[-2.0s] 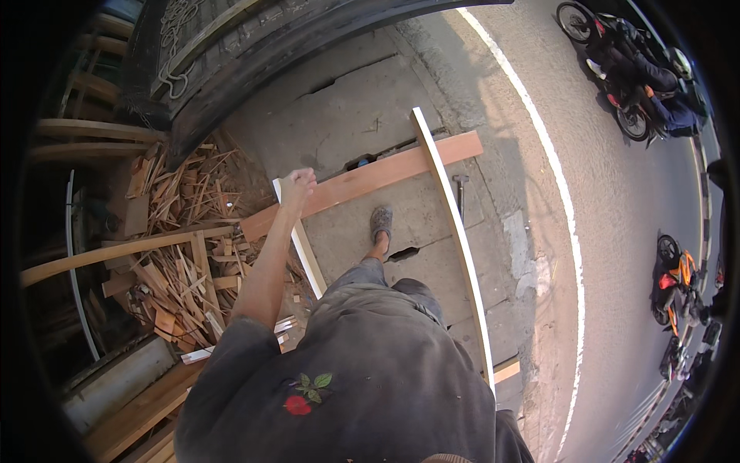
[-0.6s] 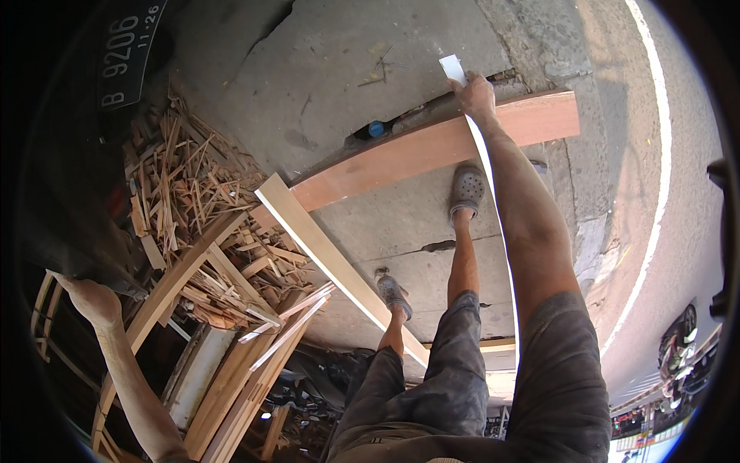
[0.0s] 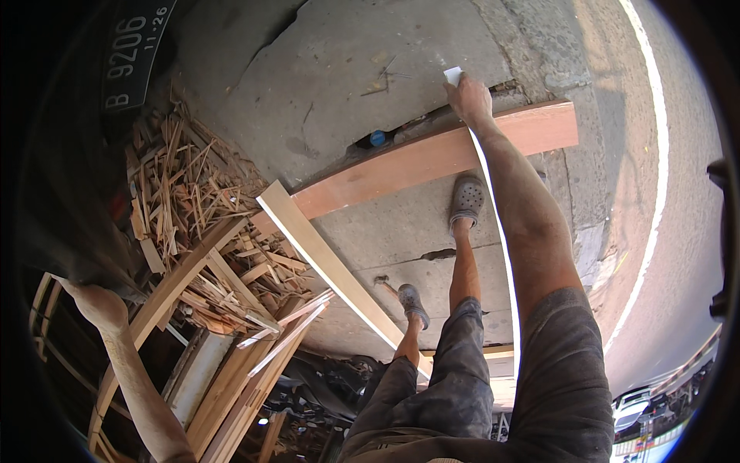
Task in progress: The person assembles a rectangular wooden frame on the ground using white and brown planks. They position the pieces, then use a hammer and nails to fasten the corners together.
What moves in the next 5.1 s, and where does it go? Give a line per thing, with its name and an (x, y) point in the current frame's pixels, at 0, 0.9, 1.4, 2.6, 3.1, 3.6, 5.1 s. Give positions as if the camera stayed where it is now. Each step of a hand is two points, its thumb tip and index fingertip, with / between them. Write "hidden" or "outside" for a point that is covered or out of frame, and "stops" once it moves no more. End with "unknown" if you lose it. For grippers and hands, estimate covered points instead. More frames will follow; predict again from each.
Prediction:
long white-edged plank: (499, 220) (485, 209) (481, 139) (513, 235) stops
left hand: (82, 278)/(53, 260) (77, 265)/(59, 249) (84, 269)/(71, 255) (80, 271)/(58, 256) (79, 268)/(58, 255) (80, 271)/(58, 255) (88, 284)/(64, 272)
right hand: (446, 84)/(461, 85) (440, 133)/(454, 127) (477, 151)/(488, 142) (501, 166)/(501, 149) (498, 165)/(498, 151) (499, 166)/(500, 150) (491, 152)/(507, 151)

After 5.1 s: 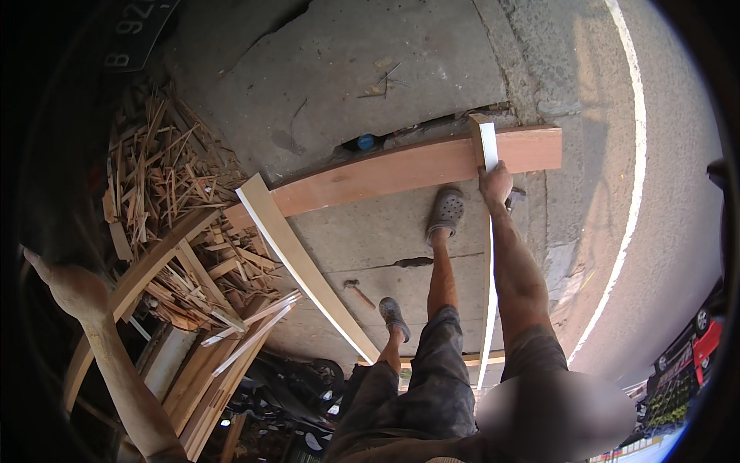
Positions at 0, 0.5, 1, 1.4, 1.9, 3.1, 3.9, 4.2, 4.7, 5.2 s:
long white-edged plank: (491, 249) (488, 250) (491, 345) stops
left hand: (59, 266)/(34, 248) (44, 240)/(49, 206) (71, 181)/(48, 139) (388, 368)/(365, 339) (360, 390)/(367, 379) outside/(406, 452) (461, 392)/(467, 379) (434, 412)/(439, 404) (379, 408)/(393, 399) (370, 393)/(389, 392)
right hand: (478, 167)/(493, 168) (473, 176)/(491, 169) (430, 333)/(455, 303) (485, 353)/(487, 334) (455, 348)/(457, 340) (351, 370)/(351, 354) (350, 375)/(351, 365) (348, 388)/(350, 378) (327, 395)/(324, 384) (371, 377)/(370, 374)

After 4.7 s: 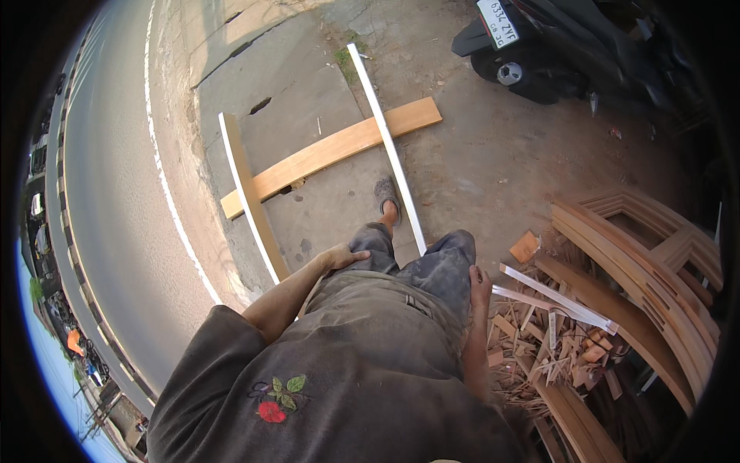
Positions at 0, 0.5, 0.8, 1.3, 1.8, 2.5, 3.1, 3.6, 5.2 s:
long white-edged plank: (401, 179) (401, 179) (395, 186) (397, 175) (396, 161) (396, 161) (396, 161) hidden hidden
left hand: (369, 254)/(350, 258) (394, 242)/(362, 240) (396, 249)/(363, 248) (393, 244)/(361, 245) (396, 243)/(366, 245) (389, 222)/(372, 235) (508, 145)/(498, 140) (587, 102)/(567, 110) (676, 145)/(671, 141)
right hand: (472, 266)/(475, 267) (408, 152)/(410, 155) (383, 131)/(387, 131) (392, 135)/(389, 132) (415, 170)/(415, 168) (498, 234)/(489, 243) (533, 247)/(523, 252) (600, 213)/(589, 215) (664, 201)/(658, 197)

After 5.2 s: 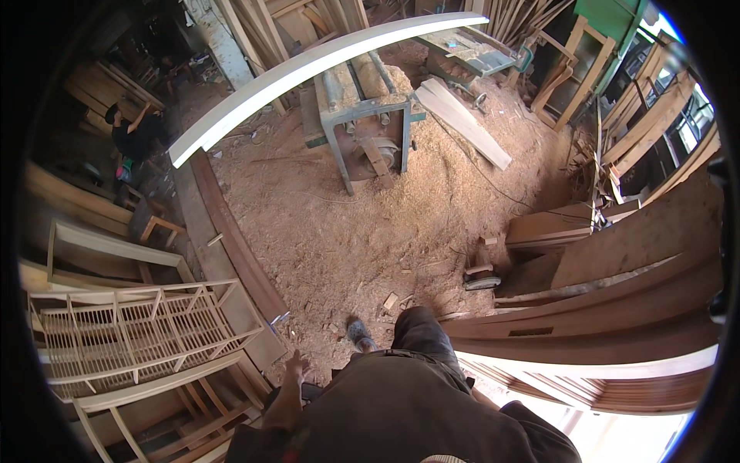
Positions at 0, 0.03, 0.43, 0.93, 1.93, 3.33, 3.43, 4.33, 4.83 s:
short wide pale board with nail holes: (465, 113) (465, 113) (465, 113) (465, 113) (465, 113) (465, 113) (465, 113) (473, 111) (489, 107)
short wide pinkish board with white edges: (458, 125) (458, 125) (458, 125) (458, 125) (458, 125) (439, 147) stops
left hand: (302, 351)/(310, 360) (295, 339)/(302, 348) (326, 265)/(326, 272) (408, 183)/(399, 195) (463, 159)/(439, 151) (463, 155)/(436, 147) (462, 155)/(436, 146) (464, 143)/(442, 141) (472, 131)/(466, 134)
right hand: (446, 355)/(445, 360) (446, 352)/(444, 357) (436, 322)/(434, 330) (495, 243)/(490, 248) (474, 145)/(477, 152) (459, 164)/(461, 163) (469, 158)/(475, 158) (481, 149)/(481, 145) (498, 151)/(504, 148)

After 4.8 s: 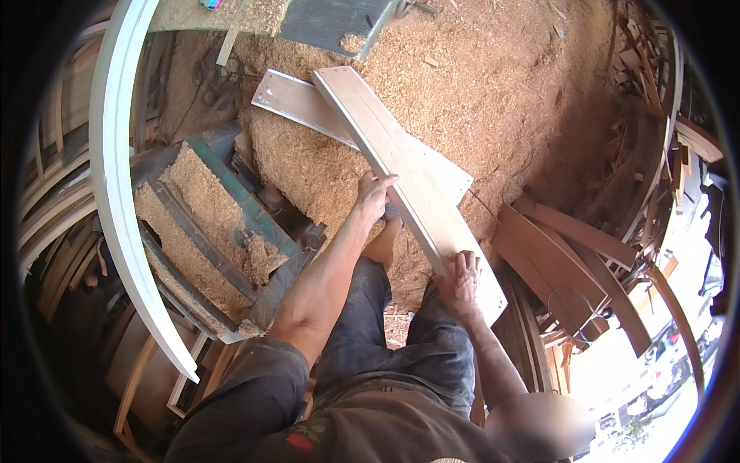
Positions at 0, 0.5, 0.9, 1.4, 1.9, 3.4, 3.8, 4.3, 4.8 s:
short wide pale board with nail holes: (410, 185) (359, 251) (209, 354) (201, 391) (186, 368) (156, 343) (123, 330) (122, 323) (109, 363)
blue and pink tape measure: (212, 3) (212, 3) (212, 3) (212, 3) outside (204, 67) (128, 291) (115, 309) (103, 327)
metal try square: (229, 44) (229, 44) (229, 44) (229, 44) (229, 44) (169, 47) (108, 243) (103, 289) (104, 332)
left hand: (398, 175)/(389, 168) (380, 247)/(374, 237) (288, 346)/(260, 317) (247, 381)/(233, 369) (238, 365)/(234, 353) (190, 357)/(190, 328) (162, 343)/(164, 299) (174, 332)/(172, 294) (168, 356)/(159, 307)
right hand: (439, 280)/(458, 251) (475, 350)/(491, 295) (457, 285)/(466, 223) (265, 56)/(251, 25) outside (212, 80)/(246, 49) (132, 291)/(147, 276) (106, 308)/(149, 291) (100, 328)/(129, 326)

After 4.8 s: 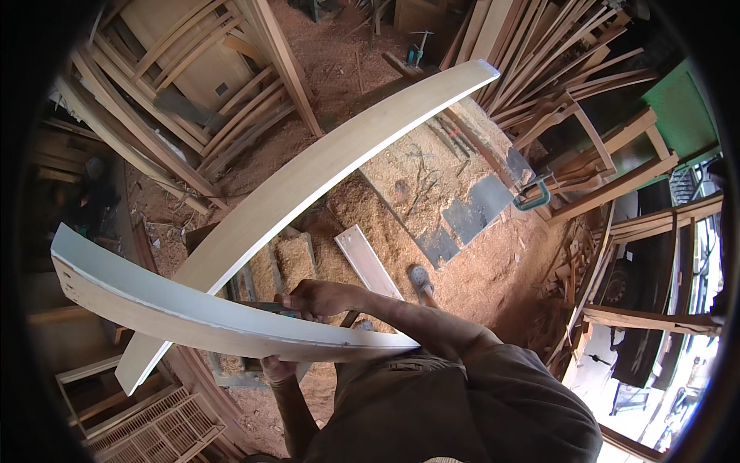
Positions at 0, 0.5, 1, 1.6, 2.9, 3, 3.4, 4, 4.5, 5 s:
short wide pale board with nail holes: (220, 328) (246, 361) (301, 406) (298, 406) outside outside outside outside outside outside
bunch of long nails: (422, 171) (422, 171) (416, 159) (450, 173) (403, 206) (406, 203) (405, 260) (273, 404) (243, 443) outside
left hand: (273, 357)/(274, 323) (322, 378)/(300, 351) (372, 403)/(339, 383) (368, 404)/(335, 386) (388, 443)/(360, 435) (391, 447)/(363, 440) outside outside outside outside
right hand: (283, 304)/(302, 319) (331, 272)/(334, 303) (422, 163)/(421, 161) (453, 175)/(450, 173) (417, 209)/(401, 199) (417, 209)/(404, 198) (402, 262)/(404, 262) (276, 391)/(282, 389) (246, 433)/(249, 431) outside

